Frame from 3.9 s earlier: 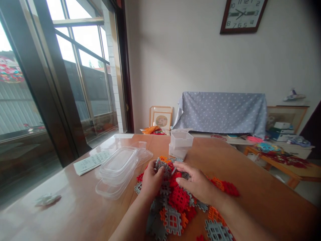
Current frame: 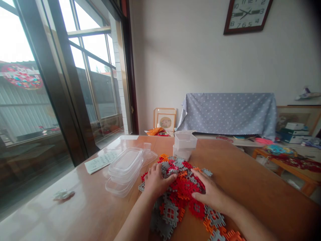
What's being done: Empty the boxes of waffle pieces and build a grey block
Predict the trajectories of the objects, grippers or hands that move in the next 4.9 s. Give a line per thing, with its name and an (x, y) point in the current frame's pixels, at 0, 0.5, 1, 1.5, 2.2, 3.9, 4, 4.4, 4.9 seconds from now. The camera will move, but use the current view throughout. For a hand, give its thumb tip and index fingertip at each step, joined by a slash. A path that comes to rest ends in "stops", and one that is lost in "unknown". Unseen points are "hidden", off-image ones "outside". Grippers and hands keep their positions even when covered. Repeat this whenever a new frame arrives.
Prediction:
pile of red, grey and orange waffle pieces: (181, 194) (180, 194) (180, 194) (183, 194) (181, 194) (179, 195) (179, 195) (180, 187) (179, 196)
left hand: (173, 176)/(163, 165) (168, 176)/(170, 168) (166, 170)/(165, 161) (170, 173)/(164, 166) (168, 179)/(169, 170) unknown
right hand: (194, 194)/(192, 171) (193, 182)/(190, 172) (184, 184)/(181, 170) (200, 180)/(191, 163) (191, 179)/(179, 169) outside/(170, 199) outside/(168, 202) (184, 201)/(175, 192) (191, 177)/(187, 165)

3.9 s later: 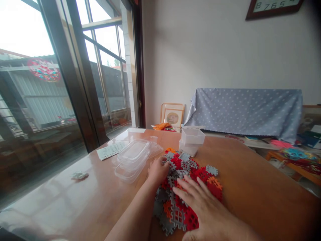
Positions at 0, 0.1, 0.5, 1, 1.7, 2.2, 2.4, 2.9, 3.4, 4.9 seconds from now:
pile of red, grey and orange waffle pieces: (183, 186) (183, 186) (184, 179) (183, 188) (188, 183) (181, 183) (190, 187) (189, 184) (182, 184) (172, 176)
right hand: outside/(174, 189) outside/(172, 192) (188, 192)/(179, 183) (196, 170)/(193, 159) (156, 235)/(152, 203) (187, 171)/(183, 170) (209, 173)/(206, 164) (208, 228)/(205, 187) (196, 188)/(190, 171) unknown

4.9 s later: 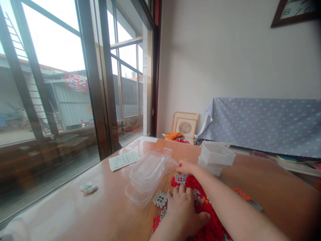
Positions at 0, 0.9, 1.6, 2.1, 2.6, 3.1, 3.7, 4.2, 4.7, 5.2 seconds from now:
pile of red, grey and orange waffle pieces: (196, 208) (208, 227) (208, 230) (213, 233) (214, 230) (218, 228) (219, 230) (214, 225) (210, 222) (213, 228)
left hand: (211, 218)/(195, 197) (208, 224)/(185, 179) (222, 229)/(205, 196) (218, 232)/(200, 196) (197, 208)/(196, 190) outside/(218, 204) (221, 237)/(214, 205) (203, 212)/(205, 207) (202, 206)/(205, 201) (204, 207)/(206, 202)

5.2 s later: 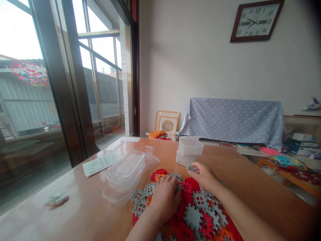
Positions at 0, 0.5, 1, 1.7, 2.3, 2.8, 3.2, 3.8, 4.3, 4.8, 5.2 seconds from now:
pile of red, grey and orange waffle pieces: (186, 209) (191, 210) (191, 215) (188, 217) (186, 222) (182, 220) (181, 217) (179, 219) (185, 220) (183, 218) (184, 215)
left hand: (178, 193)/(179, 189) (207, 232)/(196, 185) (201, 226)/(194, 190) (181, 191)/(185, 185) (164, 175)/(166, 169) (172, 184)/(167, 176) (170, 184)/(171, 177) (171, 177)/(173, 174) (185, 196)/(186, 182) (182, 197)/(185, 192) (179, 182)/(180, 182)
right hand: (190, 172)/(190, 166) (211, 170)/(211, 169) (206, 182)/(205, 178) (199, 179)/(194, 176) (219, 203)/(212, 186) outside/(209, 206) (208, 217)/(201, 199) (185, 186)/(181, 181) (221, 239)/(214, 198) outside/(203, 218) (209, 208)/(204, 200)

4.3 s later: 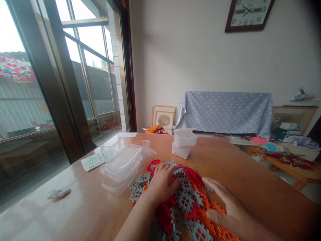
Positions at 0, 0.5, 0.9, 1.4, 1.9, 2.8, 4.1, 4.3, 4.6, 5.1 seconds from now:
pile of red, grey and orange waffle pieces: (180, 201) (178, 200) (179, 198) (179, 199) (178, 203) (177, 197) (175, 190) (176, 188) stops
left hand: (179, 181)/(180, 169) (177, 183)/(179, 178) (174, 169)/(175, 170) (168, 166)/(168, 174) (161, 163)/(162, 161) (169, 163)/(168, 163) (168, 164)/(168, 164) (169, 166)/(169, 165) (171, 168)/(171, 166) (171, 169)/(171, 168)
right hand: (209, 212)/(204, 181) (204, 226)/(195, 199) (200, 189)/(196, 184) (203, 179)/(200, 171) (210, 228)/(202, 193) (188, 182)/(192, 165) (184, 159)/(180, 156) (189, 152)/(188, 146) (191, 144)/(191, 135) (189, 142)/(189, 136)

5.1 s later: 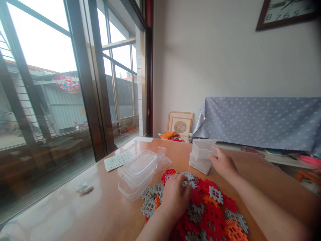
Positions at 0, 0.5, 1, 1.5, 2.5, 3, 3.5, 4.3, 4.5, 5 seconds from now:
pile of red, grey and orange waffle pieces: (196, 209) (196, 209) (196, 209) (196, 209) (211, 231) (215, 231) (207, 231) (208, 226) (216, 230) (218, 233)
left hand: (190, 185)/(190, 184) (190, 184)/(190, 183) (190, 184)/(190, 183) (190, 184)/(190, 183) (185, 169)/(184, 167) (171, 161)/(174, 162) unknown
right hand: (211, 154)/(211, 148) (211, 153)/(210, 149) (211, 153)/(210, 149) (217, 159)/(215, 153) outside/(212, 218) outside outside outside/(202, 223) outside/(216, 223) outside/(212, 233)

